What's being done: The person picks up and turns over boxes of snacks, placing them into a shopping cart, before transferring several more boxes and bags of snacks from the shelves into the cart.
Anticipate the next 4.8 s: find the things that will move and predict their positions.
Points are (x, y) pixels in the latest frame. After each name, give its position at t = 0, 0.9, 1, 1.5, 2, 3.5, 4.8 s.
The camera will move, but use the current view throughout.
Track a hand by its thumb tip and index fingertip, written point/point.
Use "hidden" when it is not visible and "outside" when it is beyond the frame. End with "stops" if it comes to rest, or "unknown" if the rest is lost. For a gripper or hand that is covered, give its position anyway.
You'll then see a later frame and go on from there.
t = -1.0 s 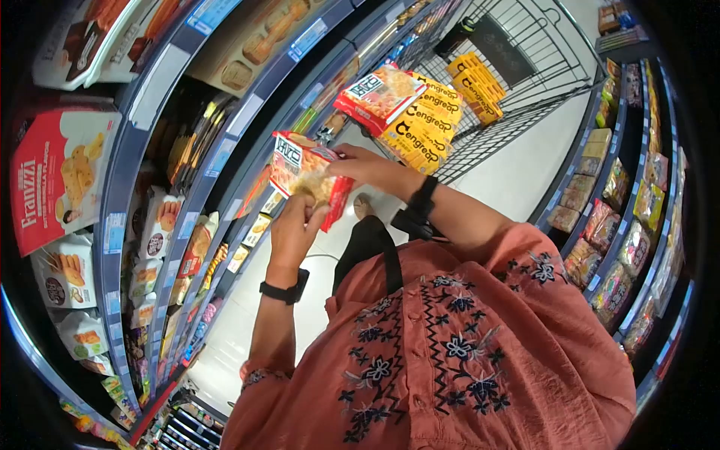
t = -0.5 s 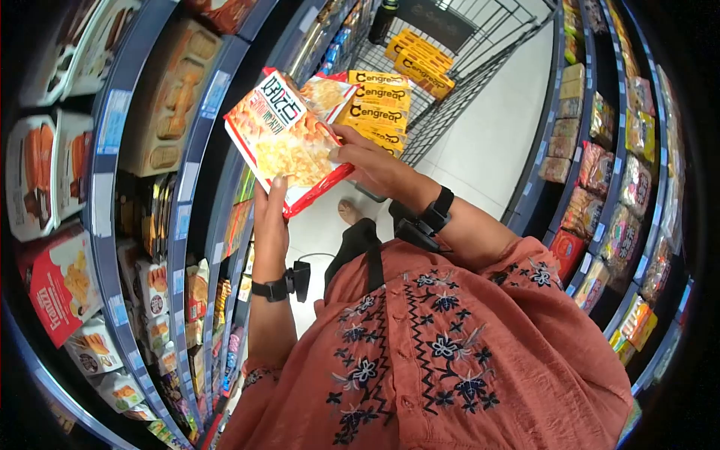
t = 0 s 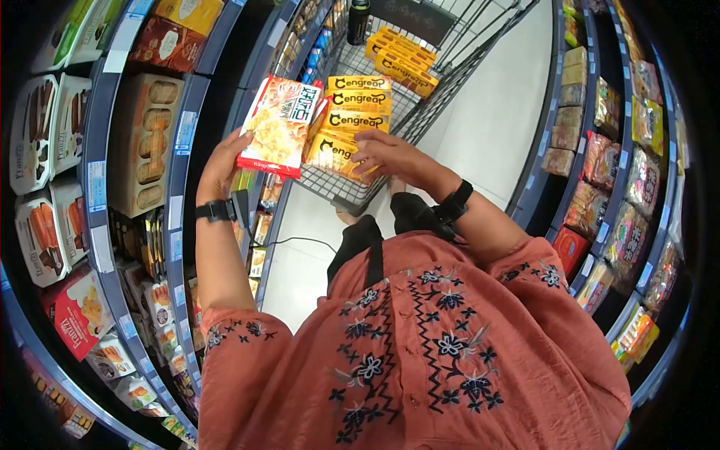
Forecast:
red and white snack box: (280, 126) (289, 113) (289, 113) (283, 124) stops
metal shopping cart: (405, 84) (405, 84) (405, 84) (405, 84) (405, 84) (391, 76) (386, 92)
left hand: (251, 131)/(258, 128) (251, 129)/(246, 119) (256, 130)/(245, 120) (274, 217)/(265, 216) (309, 223)/(309, 226) (363, 223)/(353, 217) (360, 275)/(344, 273)
right hand: (363, 145)/(356, 141) (371, 119)/(365, 124) (366, 120)/(362, 124) (349, 132)/(345, 138) (359, 144)/(355, 149) (495, 149)/(486, 140) outside

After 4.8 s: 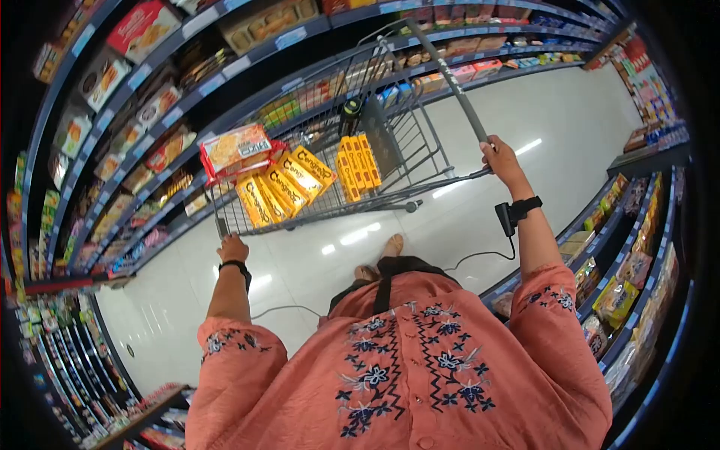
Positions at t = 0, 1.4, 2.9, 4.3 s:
metal shopping cart: (338, 152) (372, 153) (310, 179) (290, 212)
red and white snack box: (241, 165) (241, 165) (241, 165) (307, 210)
left hand: (241, 246)/(235, 237) (426, 214)/(409, 194) (367, 182)/(355, 192) (309, 210)/(303, 229)
right hand: (482, 144)/(484, 144) (469, 120)/(462, 128) (435, 94)/(431, 103) (321, 130)/(309, 128)

